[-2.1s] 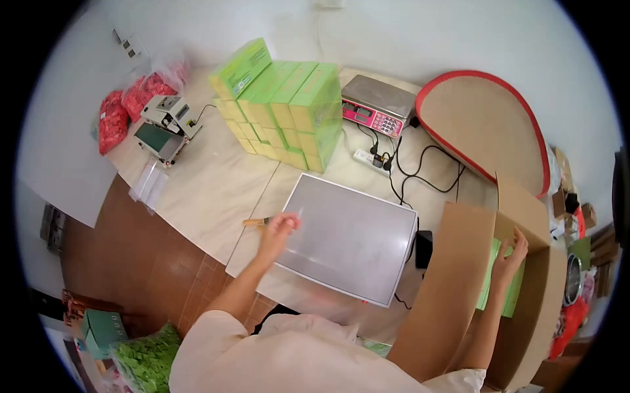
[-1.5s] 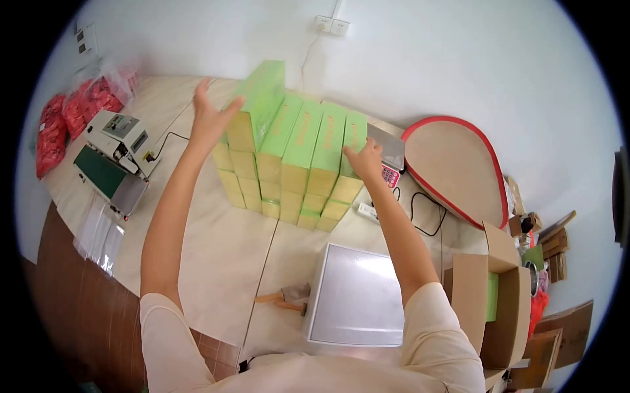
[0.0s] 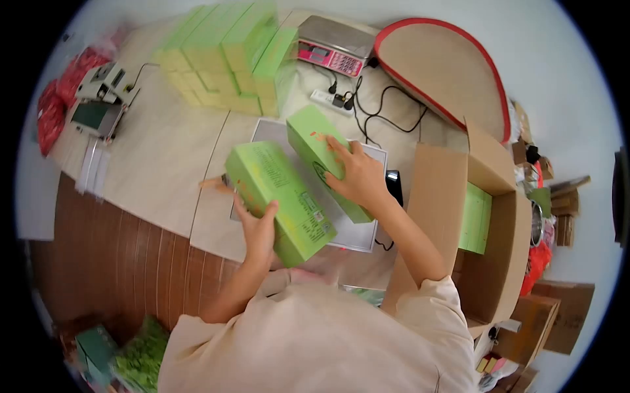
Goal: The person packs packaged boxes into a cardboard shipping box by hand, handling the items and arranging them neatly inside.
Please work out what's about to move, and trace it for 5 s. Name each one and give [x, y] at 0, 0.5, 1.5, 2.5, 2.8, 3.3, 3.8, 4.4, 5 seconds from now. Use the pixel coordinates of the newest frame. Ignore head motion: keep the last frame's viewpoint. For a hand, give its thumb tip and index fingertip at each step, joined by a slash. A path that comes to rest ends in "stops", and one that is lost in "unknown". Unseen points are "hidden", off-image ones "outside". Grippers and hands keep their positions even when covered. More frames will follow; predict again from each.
green shrink-wrapped tea box: [281, 201] [311, 206] [308, 204] [266, 192] [244, 192] [318, 200] [305, 195] [285, 184] [285, 184]
green shrink-wrapped tea box: [330, 164] [317, 176] [313, 172] [265, 160] [244, 160] [329, 165] [310, 161] [300, 158] [304, 158]
left hand: [273, 201]/[240, 193] [305, 211]/[264, 201] [258, 162]/[266, 168] [213, 160]/[228, 166] [188, 162]/[205, 166] [276, 149]/[274, 146] [261, 143]/[268, 148] unknown
right hand: [331, 176]/[331, 136] [329, 161]/[318, 151] [368, 176]/[363, 168] [322, 151]/[320, 148] [302, 151]/[299, 148] [385, 181]/[377, 178] [365, 173]/[370, 173] [347, 139]/[350, 134] [277, 143]/[285, 146]

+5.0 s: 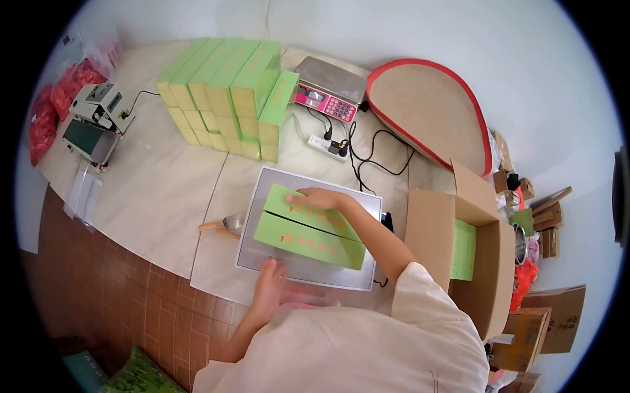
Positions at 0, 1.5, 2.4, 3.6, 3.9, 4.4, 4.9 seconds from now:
green shrink-wrapped tea box: [309, 242] [320, 214] [320, 215] [311, 255] [315, 256] [338, 260] [328, 253]
green shrink-wrapped tea box: [313, 211] [354, 221] [353, 221] [321, 230] [325, 230] [346, 234] [332, 224]
left hand: [272, 258]/[275, 251] [313, 184]/[319, 177] [314, 180]/[321, 177] [315, 273]/[277, 260] [262, 237]/[234, 223] [292, 217]/[294, 224] [279, 217]/[285, 224]
right hand: [289, 197]/[292, 198] [371, 202]/[371, 190] [378, 196]/[361, 193] [327, 210]/[314, 209] [381, 192]/[366, 189] [402, 242]/[387, 233] [392, 220]/[381, 215]

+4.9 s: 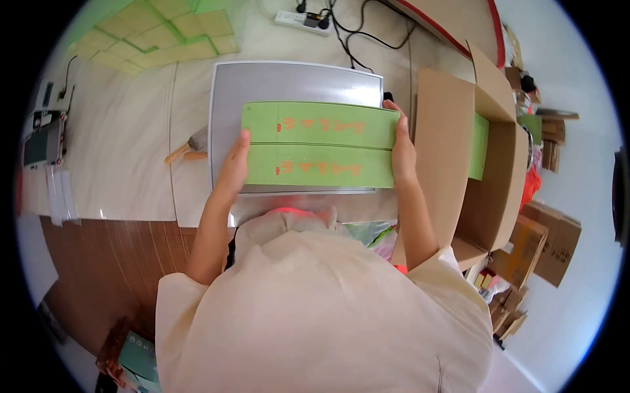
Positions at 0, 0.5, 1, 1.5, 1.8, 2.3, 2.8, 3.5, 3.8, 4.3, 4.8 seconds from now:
green shrink-wrapped tea box: [320, 166] [250, 178] [334, 171] [287, 162] [286, 164] [313, 111] [297, 108] [292, 107] [292, 107] [288, 105] [283, 112]
green shrink-wrapped tea box: [320, 125] [243, 137] [342, 133] [302, 125] [300, 125] [374, 98] [355, 107] [345, 102] [345, 102] [343, 102] [341, 110]
left hand: [243, 130]/[257, 131] [163, 160]/[182, 155] [266, 124]/[282, 124] [179, 153]/[198, 134] [249, 181]/[249, 166] [313, 175]/[271, 111] [233, 166]/[253, 127] [223, 172]/[250, 154] [222, 166]/[250, 152] [222, 136]/[243, 122] [240, 100]/[255, 91]
right hand: [406, 116]/[388, 104] [326, 113]/[313, 103] [411, 142]/[395, 132] [382, 113]/[376, 102] [285, 103]/[281, 109] [372, 176]/[378, 106] [393, 165]/[379, 126] [382, 149]/[362, 132] [386, 145]/[364, 130] [385, 123]/[364, 113] [375, 94]/[354, 87]

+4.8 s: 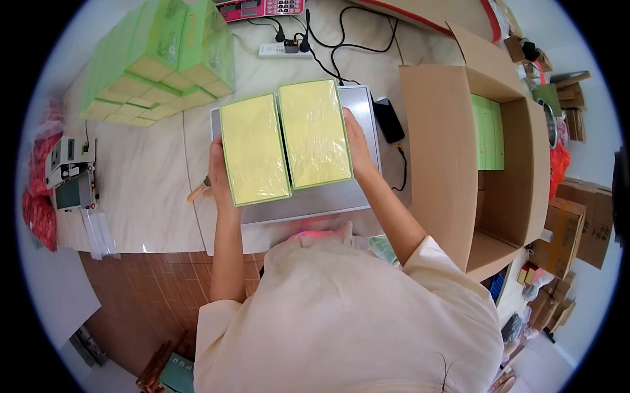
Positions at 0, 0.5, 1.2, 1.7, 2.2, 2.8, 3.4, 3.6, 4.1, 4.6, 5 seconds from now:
green shrink-wrapped tea box: [255, 150] [243, 158] [262, 265] [219, 256] [203, 269] [194, 288] [204, 325] [210, 325] [208, 321] [196, 306] [218, 273]
green shrink-wrapped tea box: [315, 135] [298, 144] [340, 228] [344, 243] [317, 207] [318, 211] [204, 185] [197, 224] [208, 217] [311, 161] [379, 195]
left hand: [217, 149]/[232, 136] [231, 160]/[244, 148] [253, 240]/[276, 227] [179, 254]/[197, 231] [185, 269]/[188, 249] [177, 280]/[182, 268] [189, 324]/[183, 308] [195, 326]/[189, 309] [196, 325]/[189, 308] [179, 298]/[177, 280] [203, 264]/[224, 254]
right hand: [343, 111]/[327, 108] [326, 108]/[308, 112] [362, 207]/[345, 194] [328, 238]/[319, 214] [304, 214]/[312, 183] [308, 227]/[295, 218] [209, 194]/[206, 175] [210, 230]/[182, 215] [225, 227]/[194, 220] [307, 179]/[276, 179] [367, 226]/[342, 215]

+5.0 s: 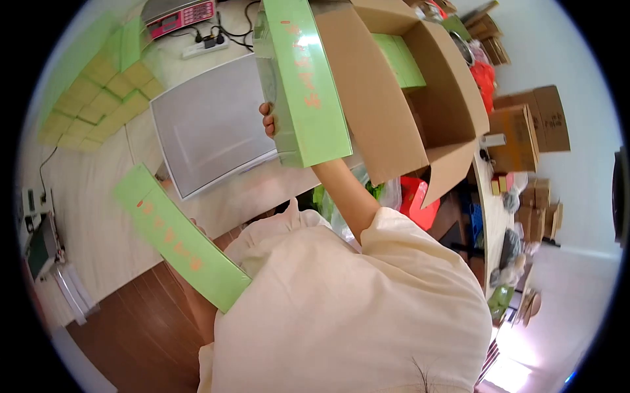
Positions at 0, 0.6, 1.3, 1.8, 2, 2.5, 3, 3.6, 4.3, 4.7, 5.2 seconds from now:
green shrink-wrapped tea box: [179, 239] [313, 120] [301, 137] [227, 113] [141, 177] [151, 250] [191, 137] [248, 157] [140, 178] [138, 241] [153, 258]
green shrink-wrapped tea box: [301, 81] [438, 156] [441, 138] [378, 117] [316, 104] [243, 130] [344, 84] [392, 101] [325, 132] [258, 136] [236, 139]
left hand: [163, 234]/[180, 214] [310, 141]/[319, 88] [305, 162]/[333, 132] [213, 134]/[194, 102] [114, 196]/[126, 175] [136, 283]/[137, 256] [209, 148]/[171, 118] [265, 177]/[278, 138] [114, 207]/[122, 181] [127, 278]/[125, 247] [149, 289]/[145, 267]
right hand: [297, 97]/[273, 98] [425, 159]/[410, 144] [428, 141]/[414, 127] [412, 127]/[391, 120] [349, 100]/[336, 93] [248, 110]/[237, 103] [348, 79]/[328, 85] [375, 103]/[354, 113] [363, 121]/[346, 111] [265, 119]/[254, 109] [249, 156]/[224, 119]

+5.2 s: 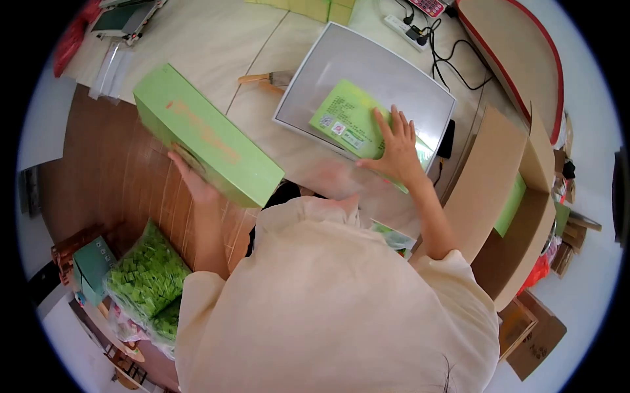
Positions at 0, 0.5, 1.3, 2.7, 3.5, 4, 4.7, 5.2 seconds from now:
green shrink-wrapped tea box: [205, 136] [282, 194] [313, 177] stops
green shrink-wrapped tea box: [369, 135] [369, 77] [384, 110] [310, 126] [379, 143] [386, 130] [372, 56] [355, 108]
left hand: [175, 154]/[190, 133] [291, 202]/[292, 165] [323, 197]/[340, 172] [274, 132]/[277, 114] [319, 155]/[309, 137] [276, 150]/[280, 145] [262, 167]/[267, 162] [251, 165]/[256, 158]
right hand: [362, 157]/[378, 111] [362, 102]/[365, 64] [374, 133]/[382, 94] [416, 164]/[410, 151] [370, 170]/[386, 123] [379, 162]/[385, 118] [364, 73]/[370, 43] [364, 137]/[349, 102]

